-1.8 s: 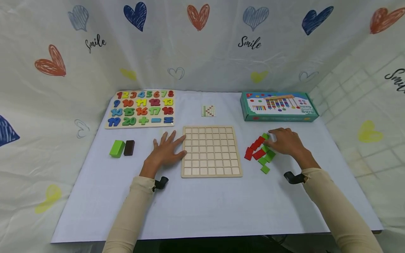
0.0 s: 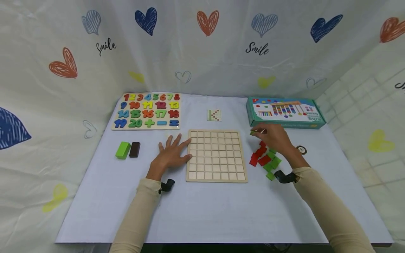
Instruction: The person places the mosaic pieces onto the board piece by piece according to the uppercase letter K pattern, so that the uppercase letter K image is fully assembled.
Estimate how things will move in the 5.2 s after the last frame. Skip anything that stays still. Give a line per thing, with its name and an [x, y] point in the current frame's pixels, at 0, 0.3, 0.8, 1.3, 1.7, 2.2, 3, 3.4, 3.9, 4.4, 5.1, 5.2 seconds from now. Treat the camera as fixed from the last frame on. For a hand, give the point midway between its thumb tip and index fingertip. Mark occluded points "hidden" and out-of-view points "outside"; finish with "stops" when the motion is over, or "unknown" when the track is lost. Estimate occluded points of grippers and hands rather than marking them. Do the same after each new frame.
green square mosaic tile: [253, 133] [223, 131] [200, 133] stops
right hand: [258, 133] [228, 131] [206, 133] [206, 133] [206, 133] [205, 134] [218, 133] [249, 135] [280, 151] stops

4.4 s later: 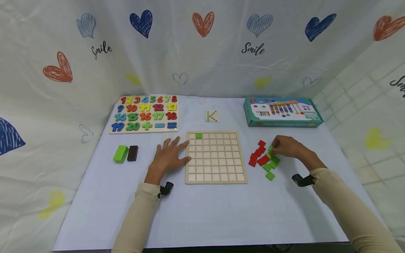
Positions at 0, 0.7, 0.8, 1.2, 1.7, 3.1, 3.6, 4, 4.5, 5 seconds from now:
green square mosaic tile: [271, 149] [273, 148] [272, 148] [265, 138] [219, 136] [199, 142] stops
right hand: [278, 151] [279, 151] [279, 151] [271, 138] [225, 135] [204, 142] [207, 141] [228, 138] [266, 147] [274, 156]

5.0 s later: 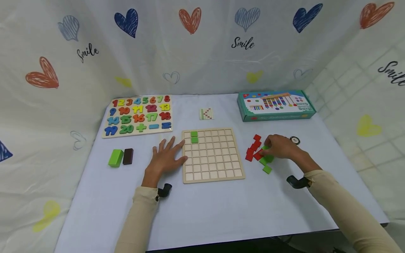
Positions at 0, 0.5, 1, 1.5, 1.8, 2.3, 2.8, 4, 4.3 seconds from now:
green square mosaic tile: [266, 149] [266, 149] [266, 149] [266, 149] [266, 148] [266, 148] [245, 135] [195, 147] [194, 147]
right hand: [269, 150] [271, 149] [272, 148] [271, 148] [274, 149] [273, 147] [251, 135] [199, 146] [200, 147]

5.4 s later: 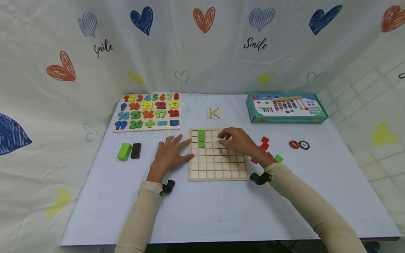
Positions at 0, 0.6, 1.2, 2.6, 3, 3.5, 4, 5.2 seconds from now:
green square mosaic tile: [278, 159] [278, 159] [278, 159] [277, 156] [267, 144] [219, 143] [201, 151] [202, 151]
right hand: [225, 140] [271, 142] [284, 159] [285, 156] [273, 144] [227, 143] [207, 151] [208, 152]

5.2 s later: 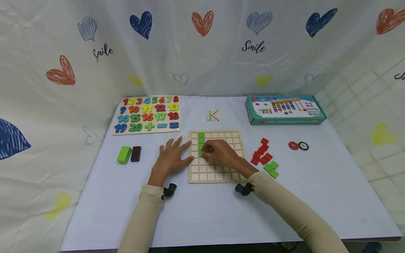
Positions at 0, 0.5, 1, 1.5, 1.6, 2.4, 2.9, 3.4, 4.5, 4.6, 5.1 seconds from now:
green square mosaic tile: [274, 165] [274, 165] [274, 165] [274, 165] [274, 165] [272, 165] [277, 155] [253, 144] [202, 155] stops
right hand: [208, 153] [237, 146] [278, 163] [278, 168] [278, 168] [279, 165] [281, 156] [258, 144] [207, 154] stops

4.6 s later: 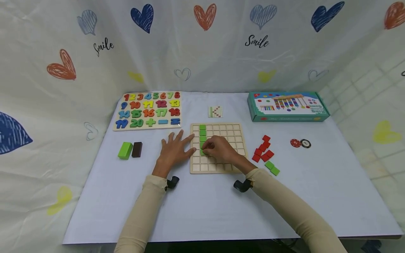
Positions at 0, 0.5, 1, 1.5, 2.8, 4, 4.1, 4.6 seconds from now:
green square mosaic tile: [270, 165] [270, 165] [270, 165] [270, 165] [269, 165] [263, 159] [258, 155] [213, 154]
right hand: [208, 151] [209, 152] [209, 151] [243, 145] [276, 167] [271, 158] [265, 155] [220, 154]

